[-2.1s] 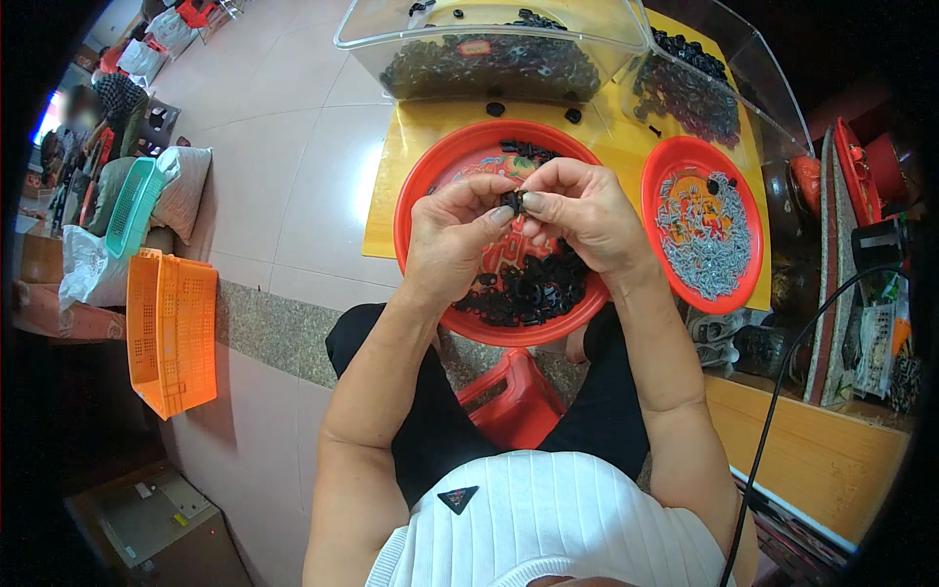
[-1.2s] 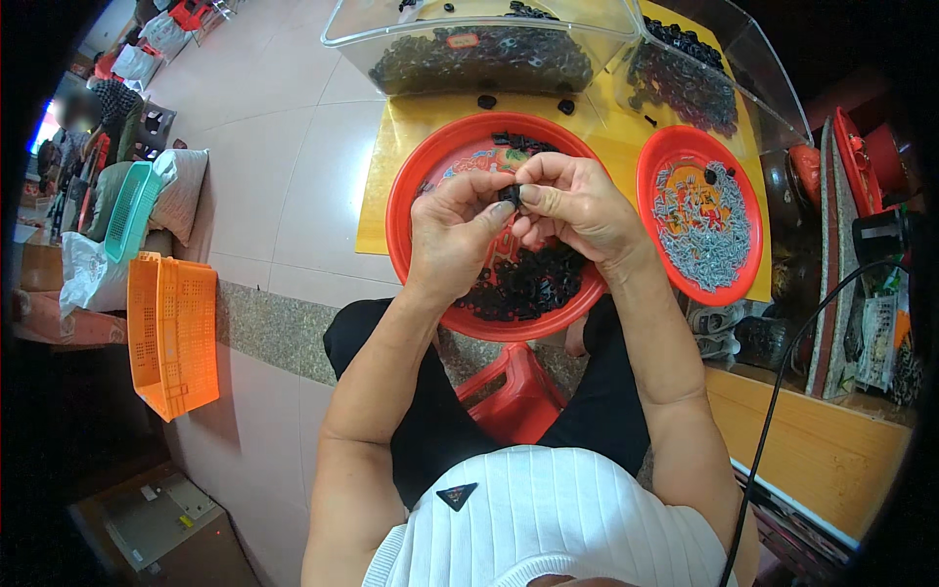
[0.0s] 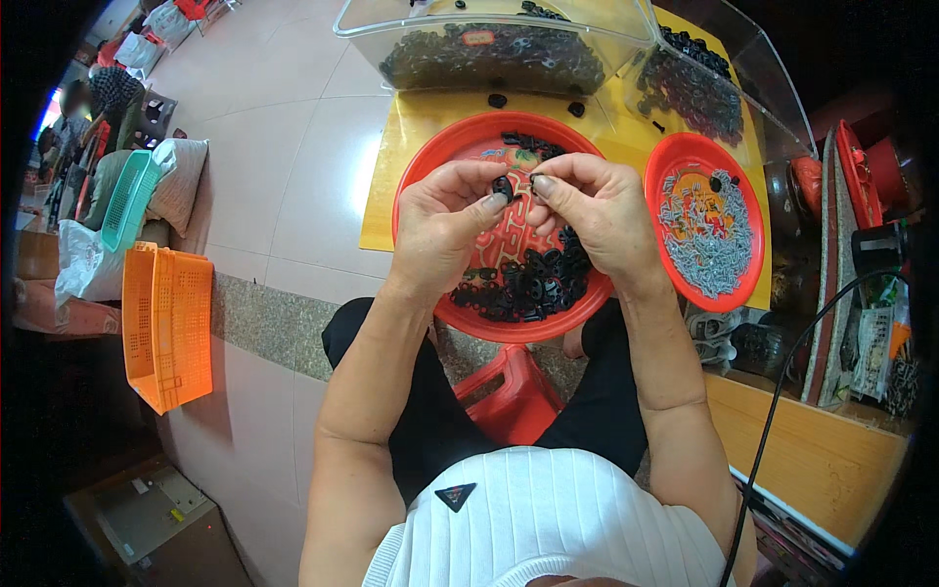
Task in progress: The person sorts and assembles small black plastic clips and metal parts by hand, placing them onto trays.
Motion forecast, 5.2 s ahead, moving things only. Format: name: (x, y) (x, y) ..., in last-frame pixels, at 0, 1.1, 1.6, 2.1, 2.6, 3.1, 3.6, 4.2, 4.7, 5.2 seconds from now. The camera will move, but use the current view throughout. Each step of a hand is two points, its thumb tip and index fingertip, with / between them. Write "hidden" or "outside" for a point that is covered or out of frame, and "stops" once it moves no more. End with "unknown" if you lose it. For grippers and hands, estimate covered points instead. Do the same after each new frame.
black plastic clip housing: (502, 188) (513, 197) (517, 206) (513, 198) hidden hidden hidden hidden hidden hidden
left hand: (501, 201)/(502, 170) (511, 210)/(516, 181) (513, 212)/(518, 187) (514, 208)/(515, 180) (540, 297)/(535, 279) (522, 312)/(524, 290) (515, 242)/(535, 230) (510, 245)/(522, 235) (484, 227)/(493, 219) (485, 183)/(490, 177)
right hand: (541, 178)/(533, 181) (532, 193)/(521, 189) (527, 200)/(526, 199) (517, 199)/(519, 203) (721, 46)/(705, 39) (570, 148)/(564, 154) (551, 157)/(552, 149) (537, 156)/(532, 146) (527, 167)/(518, 156) (508, 186)/(505, 177)

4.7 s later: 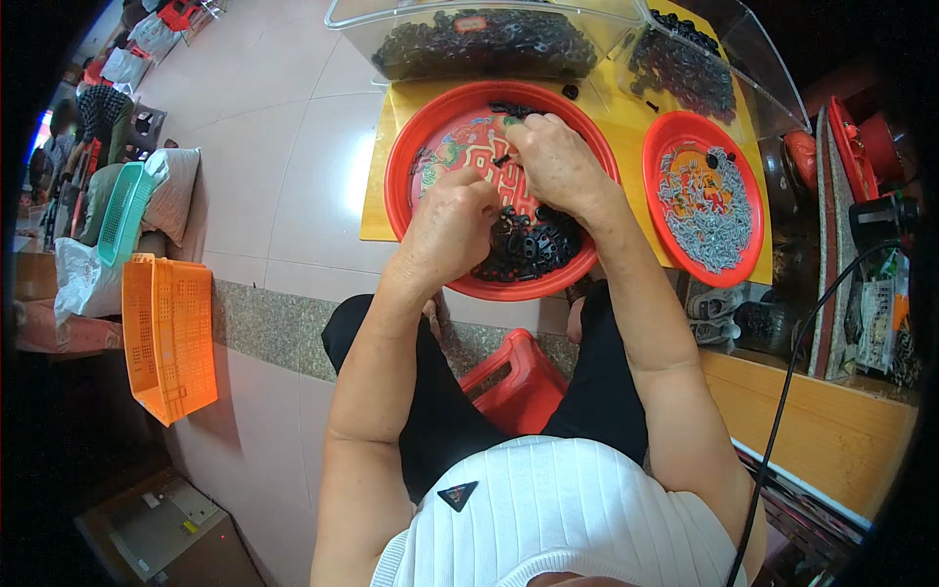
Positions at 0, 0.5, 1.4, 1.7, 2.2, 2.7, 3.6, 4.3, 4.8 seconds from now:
small black clip insert: hidden hidden hidden hidden (510, 177) (505, 171) (512, 150) (505, 165) (504, 163)
left hand: (484, 213)/(493, 205) (484, 168)/(489, 162) (488, 194)/(502, 185) (483, 168)/(493, 162) (488, 174)/(497, 163) (491, 167)/(494, 153) (474, 154)/(481, 148) (490, 160)/(500, 159) (500, 165)/(506, 169)
right hand: (523, 153)/(514, 142) (506, 170)/(504, 161) (523, 224)/(514, 215) (524, 206)/(510, 197) (517, 180)/(508, 170) (513, 171)/(496, 159) (521, 146)/(514, 141) (514, 165)/(507, 159) (510, 166)/(506, 167)

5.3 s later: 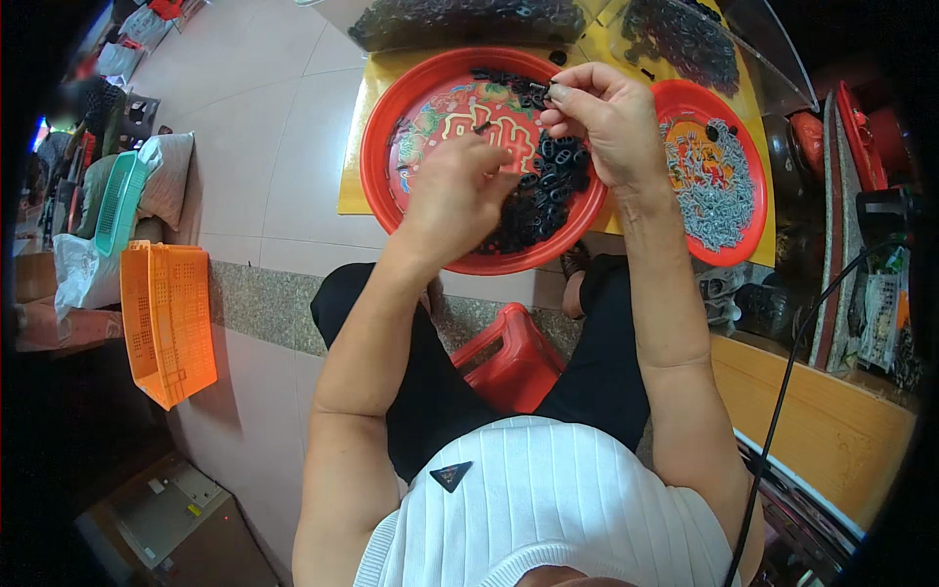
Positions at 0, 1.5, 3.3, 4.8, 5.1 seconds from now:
small black clip insert: (547, 91) (500, 134) hidden hidden hidden
black plastic clip housing: hidden (472, 140) (499, 148) hidden hidden
left hand: (508, 174)/(512, 157) (473, 150)/(477, 118) (500, 162)/(503, 130) (405, 154)/(403, 143) (405, 135)/(402, 126)
right hand: (555, 87)/(553, 83) (508, 130)/(502, 131) (507, 144)/(504, 143) (552, 165)/(545, 154) (550, 165)/(546, 155)

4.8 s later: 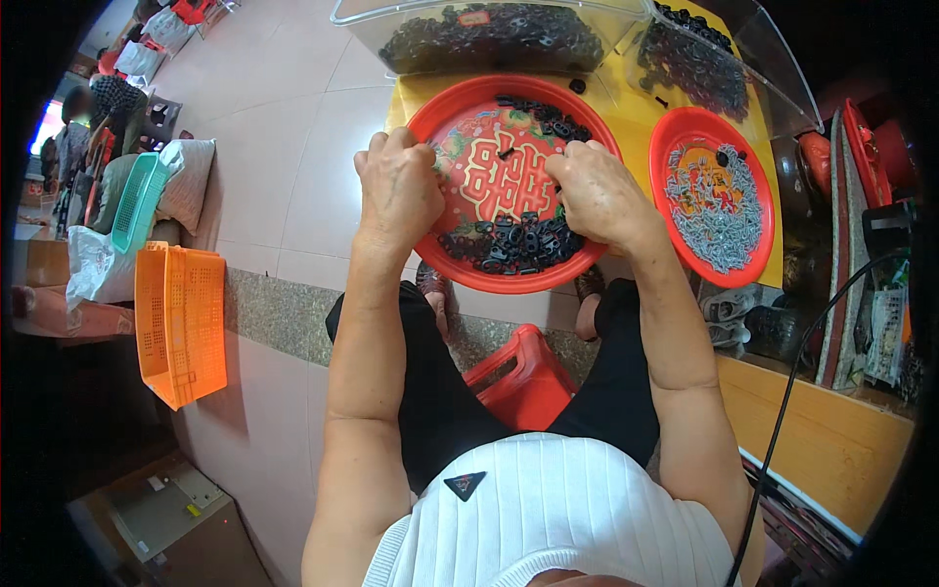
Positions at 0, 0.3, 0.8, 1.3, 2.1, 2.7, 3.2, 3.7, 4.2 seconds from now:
left hand: (432, 175)/(430, 164) (431, 156)/(428, 148) (453, 167)/(457, 154) (458, 165)/(468, 155) (499, 172)/(504, 149) (495, 170)/(500, 158) (473, 153)/(468, 156) (483, 163)/(478, 150) (487, 163)/(480, 146)
right hand: (571, 189)/(564, 179) (569, 190)/(566, 180) (559, 185)/(558, 178) (545, 165)/(544, 154) (510, 170)/(508, 172) (507, 165)/(506, 173) (509, 161)/(505, 165) (518, 155)/(510, 153) (516, 162)/(507, 156)

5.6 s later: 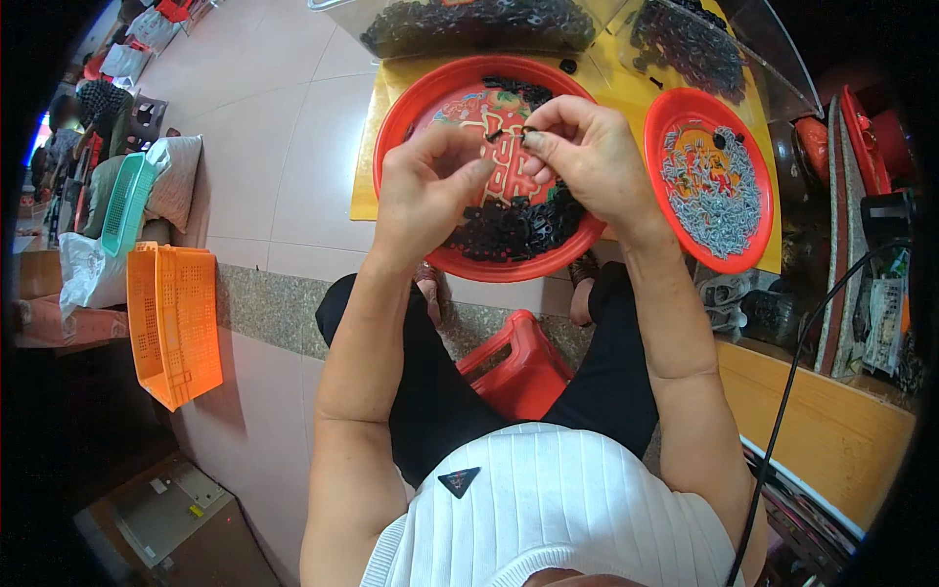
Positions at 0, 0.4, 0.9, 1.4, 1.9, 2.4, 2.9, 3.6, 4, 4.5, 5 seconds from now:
small black clip insert: (527, 135) (538, 132) (538, 131) (531, 139) (529, 138) (520, 145) (521, 145) (515, 151) hidden hidden hidden
black plastic clip housing: hidden hidden hidden hidden (488, 156) (490, 154) (497, 152) (504, 152) (507, 159) (509, 167) (478, 154)
left hand: (487, 160)/(480, 150) (504, 227)/(504, 216) (501, 237)/(509, 217) (498, 230)/(511, 210) (482, 155)/(492, 138) (483, 157)/(493, 130) (490, 159)/(496, 134) (499, 161)/(505, 136) (502, 169)/(509, 145) (504, 176)/(509, 152) (479, 156)/(484, 139)
right hand: (531, 137)/(527, 133) (543, 128)/(540, 127) (543, 130)/(541, 131) (538, 135)/(533, 138) (534, 132)/(531, 134) (527, 142)/(525, 144) (526, 141)/(523, 143) (523, 144)/(519, 149) (523, 151)/(518, 155) (522, 158)/(519, 159) (538, 147)/(536, 157)

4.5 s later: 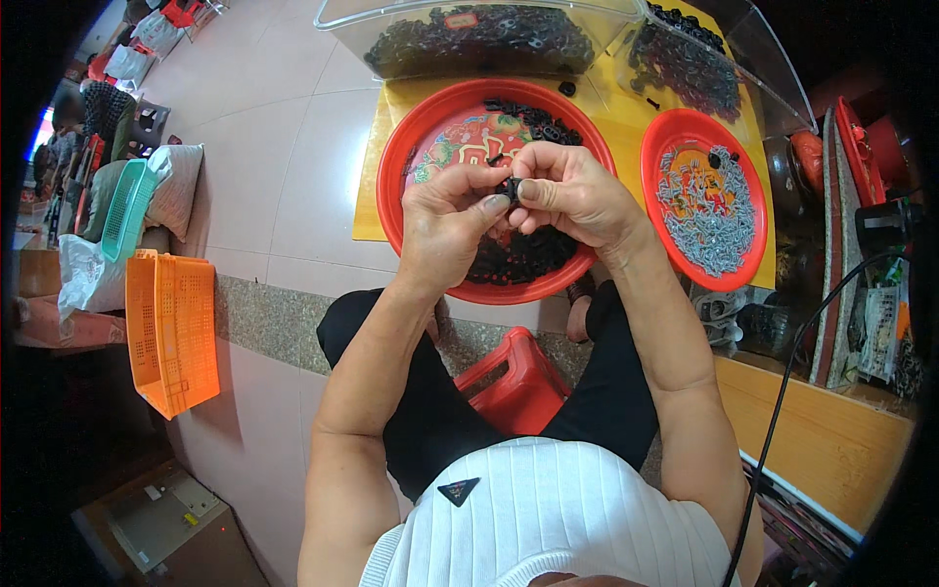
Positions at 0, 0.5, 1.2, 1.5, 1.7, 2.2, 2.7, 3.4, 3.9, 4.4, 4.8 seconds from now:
black plastic clip housing: (509, 191) (478, 177) (480, 169) (485, 168) (489, 170) (494, 171) (499, 173) (511, 194) (513, 187) (506, 183) (644, 28)
left hand: (504, 199)/(509, 176) (479, 179)/(484, 162) (478, 175)/(481, 150) (484, 178)/(487, 147) (485, 180)/(490, 149) (492, 181)/(496, 154) (497, 184)/(502, 159) (505, 200)/(511, 174) (510, 197)/(517, 169) (501, 193)/(509, 168) (443, 160)/(438, 141)
right hand: (522, 182)/(518, 182) (538, 171)/(535, 180) (535, 155)/(527, 151) (535, 152)/(530, 155) (531, 154)/(523, 159) unknown

